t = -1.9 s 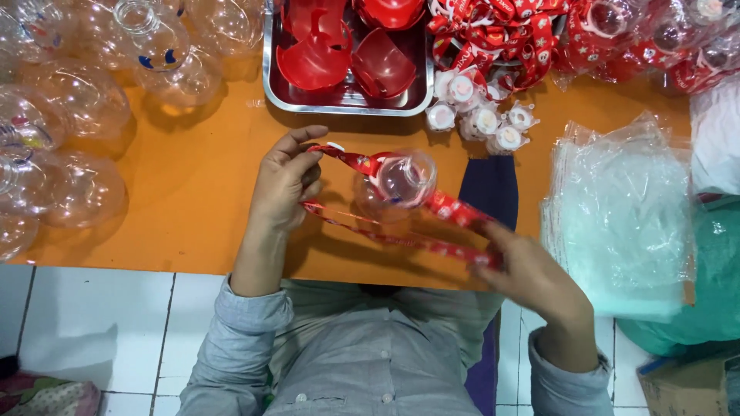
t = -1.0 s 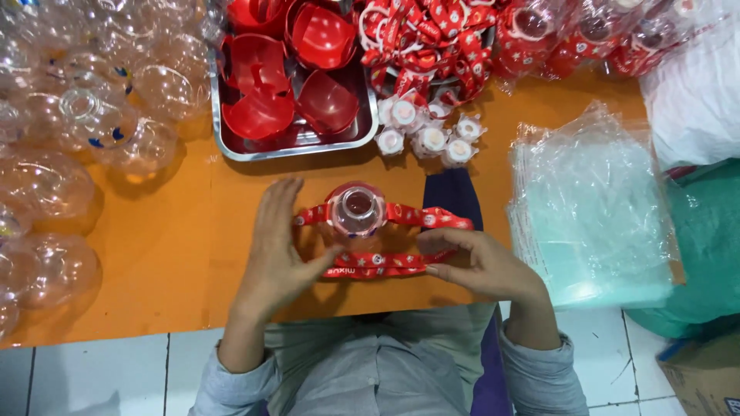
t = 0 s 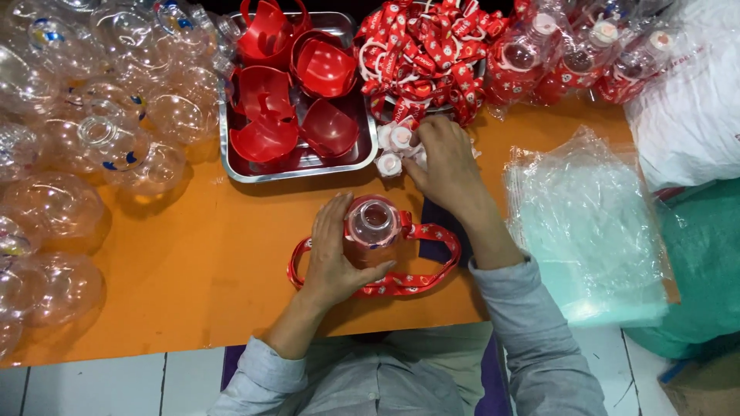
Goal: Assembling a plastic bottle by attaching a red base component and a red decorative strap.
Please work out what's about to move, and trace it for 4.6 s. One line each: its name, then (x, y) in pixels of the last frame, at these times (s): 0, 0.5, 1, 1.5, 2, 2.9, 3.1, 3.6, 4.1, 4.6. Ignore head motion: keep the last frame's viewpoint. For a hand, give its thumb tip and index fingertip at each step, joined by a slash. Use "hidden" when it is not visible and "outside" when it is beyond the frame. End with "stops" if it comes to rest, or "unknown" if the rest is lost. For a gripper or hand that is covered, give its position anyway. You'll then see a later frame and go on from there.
left hand: (396, 265)/(353, 197) (388, 257)/(355, 200) (388, 257)/(357, 203) (387, 256)/(355, 201) (386, 256)/(355, 201) (386, 259)/(358, 202) (385, 258)/(357, 202) (388, 257)/(358, 205) stops
right hand: (406, 161)/(416, 147) (403, 153)/(406, 148) (400, 142)/(405, 141) (381, 219)/(385, 215) (369, 229)/(359, 209) (368, 232)/(349, 205) (368, 233)/(345, 208) (362, 226)/(357, 197) (374, 226)/(350, 206) (369, 235)/(375, 197)

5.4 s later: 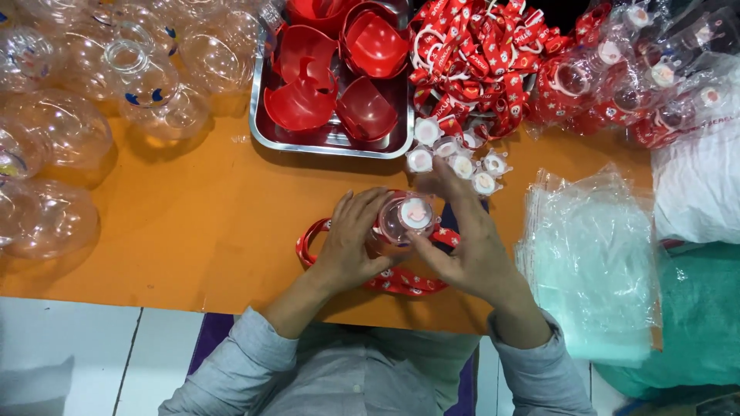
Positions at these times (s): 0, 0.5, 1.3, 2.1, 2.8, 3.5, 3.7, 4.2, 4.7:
clear plastic bottle with red base: (400, 223) (401, 223) (402, 220) (414, 231) stops
red patterned strap: (397, 282) (397, 282) (397, 282) (378, 280) (405, 277) (456, 221) (453, 226) (450, 223) (437, 245)
left hand: (408, 259)/(393, 198) (410, 257)/(392, 197) (411, 254)/(392, 195) (348, 282)/(358, 271) (332, 280)/(332, 266) (320, 166)/(313, 164) (314, 185)/(316, 175) (331, 167)/(332, 178) (329, 242)/(333, 226)
right hand: (410, 232)/(437, 158) (400, 230)/(427, 158) (389, 224)/(425, 161) (393, 299)/(398, 271) (487, 301)/(482, 289) (505, 185)/(508, 171) (502, 205)/(503, 196) (499, 212)/(494, 205) (447, 275)/(449, 254)

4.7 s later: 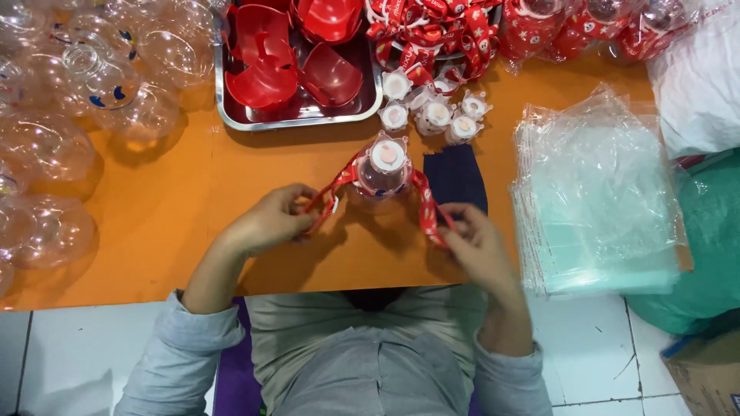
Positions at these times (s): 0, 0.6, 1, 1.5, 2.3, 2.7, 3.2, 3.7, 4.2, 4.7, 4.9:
clear plastic bottle with red base: (383, 176) (383, 176) (383, 176) (383, 176) (383, 176) (383, 176) (383, 176) (383, 176) (398, 184) (386, 174) (389, 169)
red patterned strap: (424, 202) (375, 232) (382, 233) (384, 220) (386, 216) (385, 213) (384, 218) (386, 218) (390, 215) (384, 207) (389, 207)
white and clear bottle cap: (387, 156) (387, 156) (387, 156) (387, 156) (387, 156) (387, 156) (387, 156) (387, 156) (408, 164) (388, 156) (391, 148)
left hand: (315, 216)/(319, 202) (360, 244)/(349, 212) (359, 238)/(358, 231) (372, 243)/(378, 235) (361, 226)/(386, 220) (360, 229)/(384, 210) (356, 237)/(382, 210) (359, 236)/(385, 214) (377, 228)/(393, 215) (368, 216)/(376, 206) (366, 211)/(369, 200)
right hand: (438, 229)/(439, 209) (368, 244)/(368, 248) (366, 250)/(375, 248) (374, 244)/(388, 234) (373, 231)/(387, 228) (381, 230)/(397, 237) (374, 235)/(388, 222) (381, 224)/(385, 223) (386, 229)/(393, 237) (401, 220)/(402, 236) (381, 235)/(410, 233)

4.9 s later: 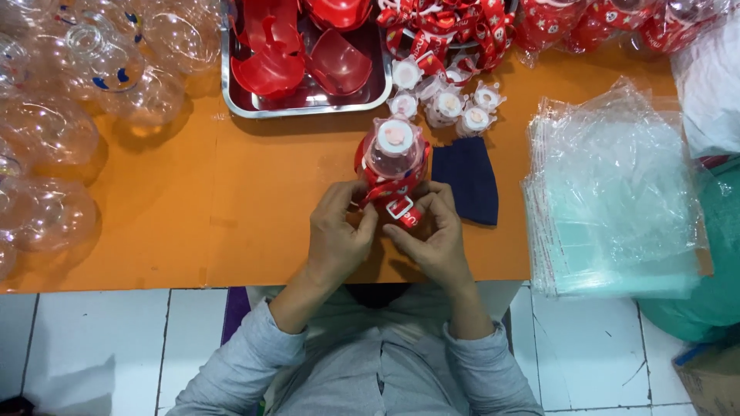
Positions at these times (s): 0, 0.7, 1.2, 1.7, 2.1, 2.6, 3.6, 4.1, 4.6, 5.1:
clear plastic bottle with red base: (392, 159) (399, 150) (421, 143) (402, 157) (394, 155) (380, 155) (371, 160) stops
red patterned strap: (392, 199) (399, 186) (412, 177) (395, 187) (391, 186) (378, 191) (406, 199) (426, 176) (431, 153) (430, 157)
white and clear bottle cap: (394, 136) (373, 132) (438, 108) (421, 134) (406, 131) (389, 129) (374, 137) stops
left hand: (367, 203)/(371, 192) (362, 191)/(368, 170) (381, 190)/(389, 147) (385, 177)/(371, 125) (405, 179)/(388, 126) (391, 175)/(379, 127) (364, 207)/(327, 152) (338, 193)/(328, 153) (302, 156)/(307, 146) (306, 156)/(306, 146)
right hand: (383, 228)/(413, 226) (410, 196)/(435, 192) (407, 190)/(433, 185) (386, 203)/(436, 167) (394, 201)/(426, 146) (394, 192)/(405, 174) (428, 189)/(445, 161) (442, 195)/(466, 134) (498, 119)/(485, 120) (497, 131)/(484, 135)

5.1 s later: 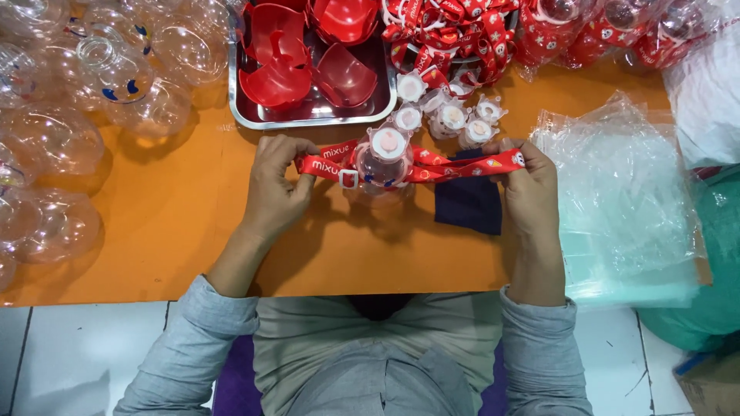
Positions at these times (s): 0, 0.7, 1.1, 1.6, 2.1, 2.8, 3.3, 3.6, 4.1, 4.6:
red patterned strap: (437, 169) (412, 208) (386, 220) (381, 222) (375, 211) (376, 205) stops
left hand: (314, 167)/(315, 157) (352, 224)/(337, 223) (364, 235)/(354, 234) (361, 255)/(365, 219) (368, 242)/(376, 223) (361, 224)/(373, 221) (352, 214)/(362, 206) (366, 223)/(374, 199) (361, 220)/(372, 202) (358, 214)/(371, 203)
right hand: (502, 144)/(489, 148) (413, 250)/(417, 235) (364, 240)/(366, 237) (380, 250)/(363, 242) (363, 227)/(374, 217) (370, 230)/(378, 222) (370, 226)/(376, 223) (373, 226)/(379, 227) (386, 225)/(386, 221) (387, 221)/(387, 211)

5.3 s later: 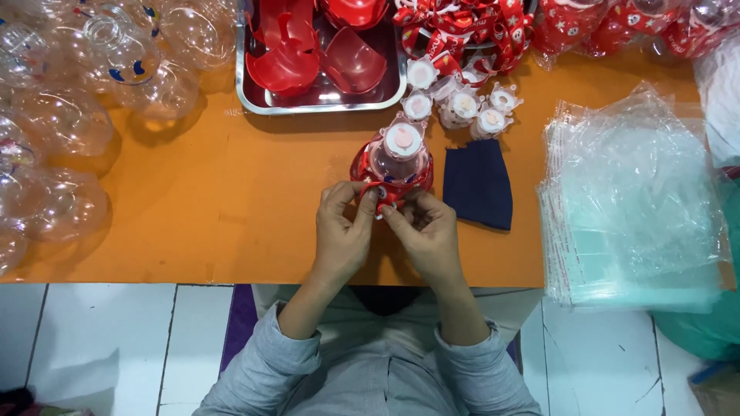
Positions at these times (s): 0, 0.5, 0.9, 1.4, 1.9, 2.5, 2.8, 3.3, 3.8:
left hand: (374, 191)/(379, 195) (369, 192)/(378, 194) (370, 202)/(378, 201) (361, 220)/(376, 204) (333, 229)/(345, 219) (335, 229)/(343, 220) (335, 231)/(342, 223) (328, 211)/(330, 199) (341, 217)/(345, 206)
right hand: (385, 210)/(390, 205) (385, 207)/(387, 202) (394, 207)/(398, 203) (423, 201)/(429, 195) (459, 209)/(484, 188) (464, 219)/(480, 208) (460, 225)/(485, 208) (471, 216)/(490, 199) (405, 219)/(404, 211)

